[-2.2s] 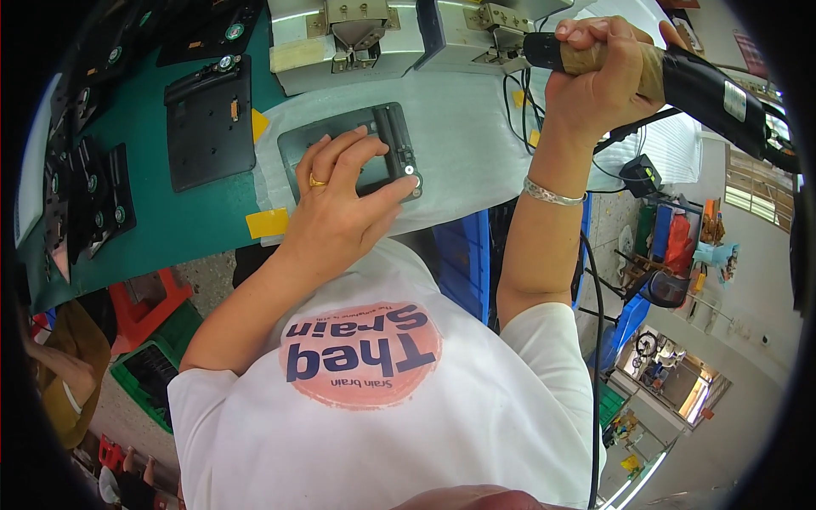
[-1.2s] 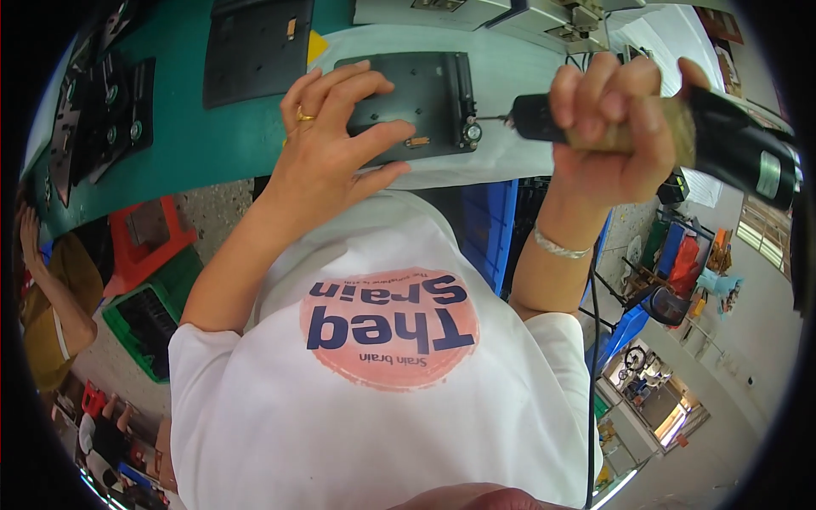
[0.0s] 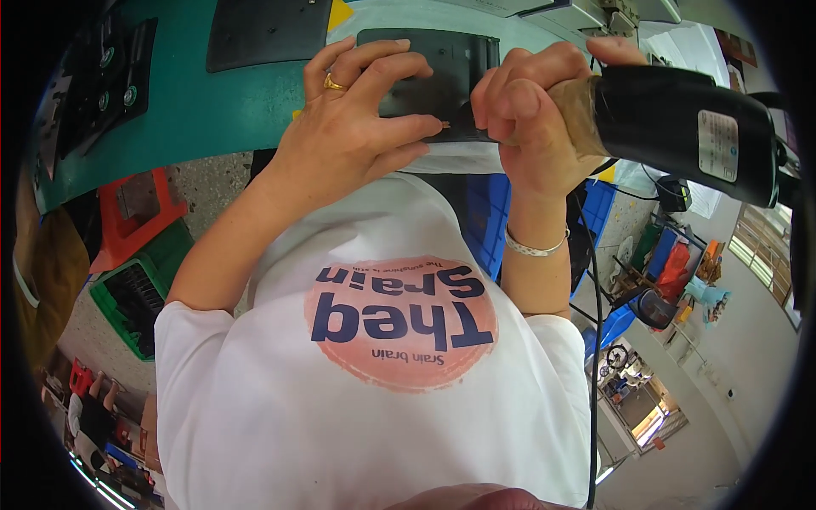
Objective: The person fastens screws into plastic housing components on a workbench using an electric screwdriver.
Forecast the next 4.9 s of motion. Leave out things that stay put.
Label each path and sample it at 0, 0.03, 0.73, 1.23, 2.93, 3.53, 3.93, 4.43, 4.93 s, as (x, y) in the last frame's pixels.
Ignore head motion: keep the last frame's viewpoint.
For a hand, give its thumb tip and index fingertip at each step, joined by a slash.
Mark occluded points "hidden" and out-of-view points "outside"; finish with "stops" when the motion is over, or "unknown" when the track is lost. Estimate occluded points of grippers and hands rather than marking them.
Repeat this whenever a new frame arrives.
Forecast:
black electric screwdriver with taped grip: (637, 117) (637, 120) (633, 153) (728, 168) (731, 79) (634, 151) (625, 133) (617, 103) (600, 146)
left hand: (404, 151)/(427, 132) (405, 152)/(427, 132) (417, 151)/(432, 129) (404, 153)/(416, 128) (410, 144)/(430, 89) (421, 142)/(452, 71) (422, 143)/(452, 72) (425, 143)/(460, 68) (425, 152)/(461, 71)
right hand: (506, 86)/(598, 31) (505, 88)/(596, 35) (510, 104)/(599, 67) (719, 130)/(724, 116) (713, 29)/(728, 33) (535, 99)/(625, 45) (520, 88)/(608, 35) (496, 81)/outside (534, 139)/(661, 56)

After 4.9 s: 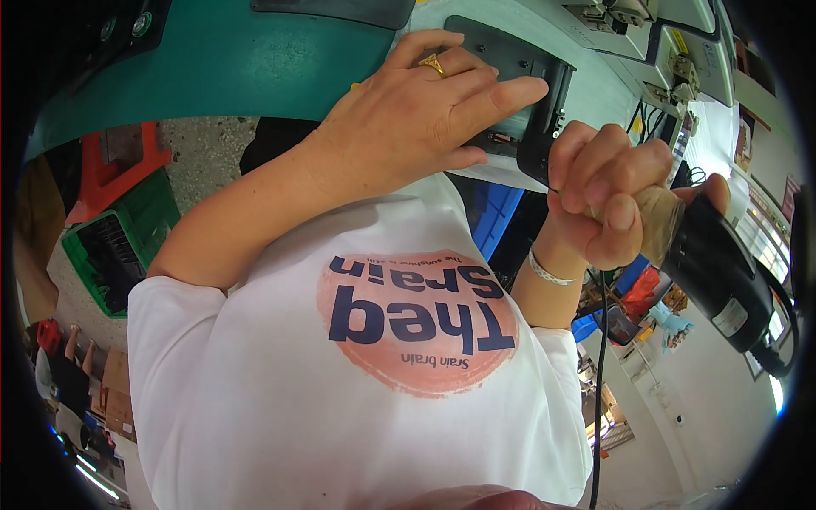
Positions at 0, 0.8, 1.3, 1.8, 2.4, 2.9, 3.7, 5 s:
black electric screwdriver with taped grip: (669, 229) (673, 225) (671, 187) (685, 255) (676, 224) (683, 206) (676, 179) (687, 197)
black plastic housing plate: (504, 79) (505, 80) (499, 76) (471, 101) outside (478, 14) outside outside
left hand: (471, 154)/(543, 93) (477, 137)/(555, 88) (475, 127)/(542, 72) (431, 149)/(519, 81) outside (450, 130)/outside unknown
right hand: (627, 209)/(732, 172) (598, 149)/(689, 154) (614, 132)/(692, 115) (698, 243)/(689, 236) (681, 210)/(710, 190) (635, 195)/(704, 107) (642, 138)/(680, 104) (687, 169)/(712, 146)

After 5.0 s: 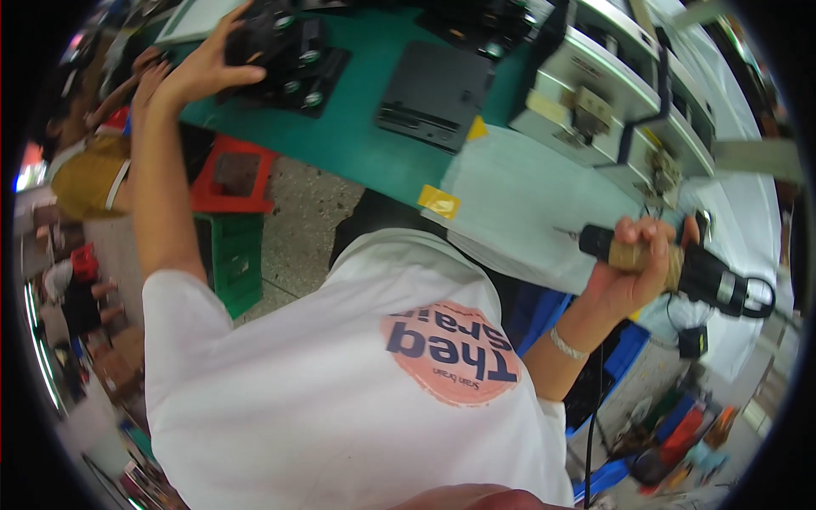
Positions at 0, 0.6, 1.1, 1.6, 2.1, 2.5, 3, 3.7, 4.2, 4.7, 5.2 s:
black electric screwdriver with taped grip: (669, 268) (711, 197) (709, 179) (712, 175) (708, 166) (701, 149) (675, 256) (663, 268) (652, 277) (646, 286) (707, 228)
black plastic housing plate: (259, 45) (467, 186) (516, 219) (516, 219) (516, 218) (516, 214) (511, 203) (512, 203) (512, 206) stops
left hand: (253, 76)/(248, 3) (418, 217)/(472, 113) (491, 252)/(547, 195) (489, 256)/(539, 203) (491, 254)/(534, 202) (488, 252)/(536, 201) (503, 267)/(542, 260) (512, 260)/(539, 257) stops
right hand: (659, 238)/(692, 217) (692, 144)/(735, 143) (682, 128)/(709, 117) (689, 130)/(722, 114) (677, 104)/(718, 95) (659, 85)/(691, 58) (662, 235)/(695, 192) (637, 238)/(681, 207) (595, 236)/(658, 234) (593, 241)/(652, 244) (708, 194)/(694, 185)

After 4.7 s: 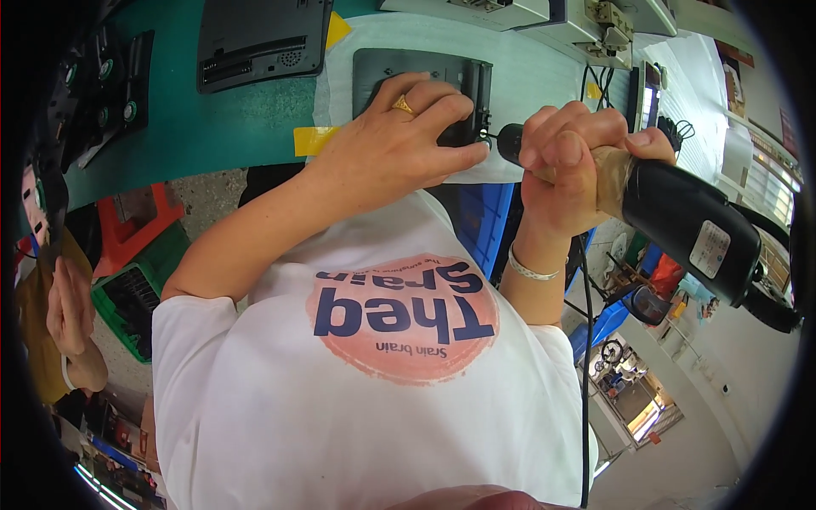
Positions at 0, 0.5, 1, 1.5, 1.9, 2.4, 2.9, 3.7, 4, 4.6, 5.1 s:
black electric screwdriver with taped grip: (637, 191) (709, 117) (698, 60) (705, 38) (684, 64) (644, 193) (639, 197) (638, 215) (635, 215) (626, 224) (632, 202)
right hand: (550, 136)/(632, 129) (706, 73)/(685, 57) unknown

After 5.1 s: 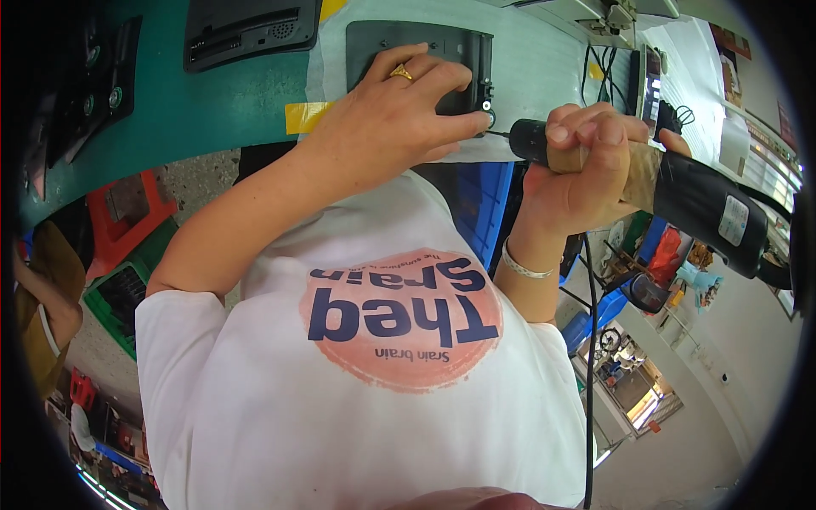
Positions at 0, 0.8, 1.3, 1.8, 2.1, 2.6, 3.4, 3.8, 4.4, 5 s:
black electric screwdriver with taped grip: (648, 178) (671, 161) (681, 179) (681, 183) (681, 182) (684, 193) (651, 208) (647, 207) (700, 174) (734, 116)
black plastic housing plate: (420, 76) (423, 67) (413, 71) (472, 60) (473, 44) (475, 65) (421, 84) (422, 86) stops
left hand: (446, 139)/(480, 118) (443, 123)/(488, 90) (401, 113)/(453, 102) (450, 77)/(486, 60) (452, 57)/(487, 45) (451, 82)/(490, 64) (422, 143)/(469, 132) (423, 144)/(472, 134) (429, 159)/(485, 127) (432, 152)/(481, 127)
right hand: (607, 111)/(669, 123) (649, 109)/(689, 97) (688, 155)/(714, 144) (691, 159)/(711, 143) (689, 155)/(708, 139) (696, 174)/(713, 154) (633, 174)/(680, 142) (606, 159)/(664, 136) (703, 142)/(722, 120) unknown

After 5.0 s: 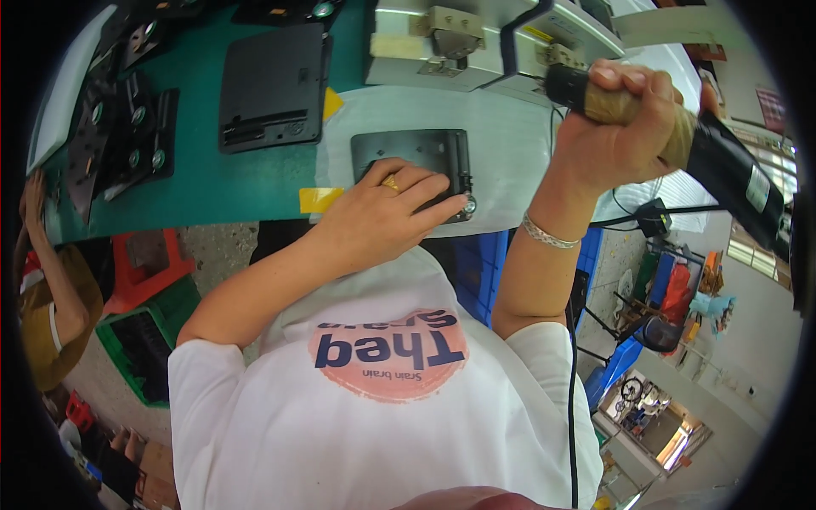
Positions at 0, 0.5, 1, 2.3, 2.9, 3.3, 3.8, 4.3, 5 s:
black electric screwdriver with taped grip: (676, 134) (689, 139) (677, 103) (580, 206) (557, 205) (582, 203) (687, 141) (681, 125) (682, 101)
black plastic housing plate: (412, 176) (408, 176) (406, 176) (411, 172) (415, 171) (411, 176) (424, 163) stops
left hand: (423, 229)/(460, 203) (417, 233)/(450, 205) (413, 235)/(447, 205) (402, 228)/(417, 210) (404, 227)/(418, 212) (403, 235)/(419, 218) (412, 227)/(432, 201) (410, 227)/(430, 198) (411, 225)/(435, 193)
right hand: (653, 72)/(700, 79) (671, 92)/(709, 98) (645, 54)/(678, 46) (502, 182)/(563, 121) (469, 191)/(531, 144) (496, 189)/(560, 131) (663, 90)/(703, 101) (652, 76)/(661, 78) (659, 52)/(689, 50)

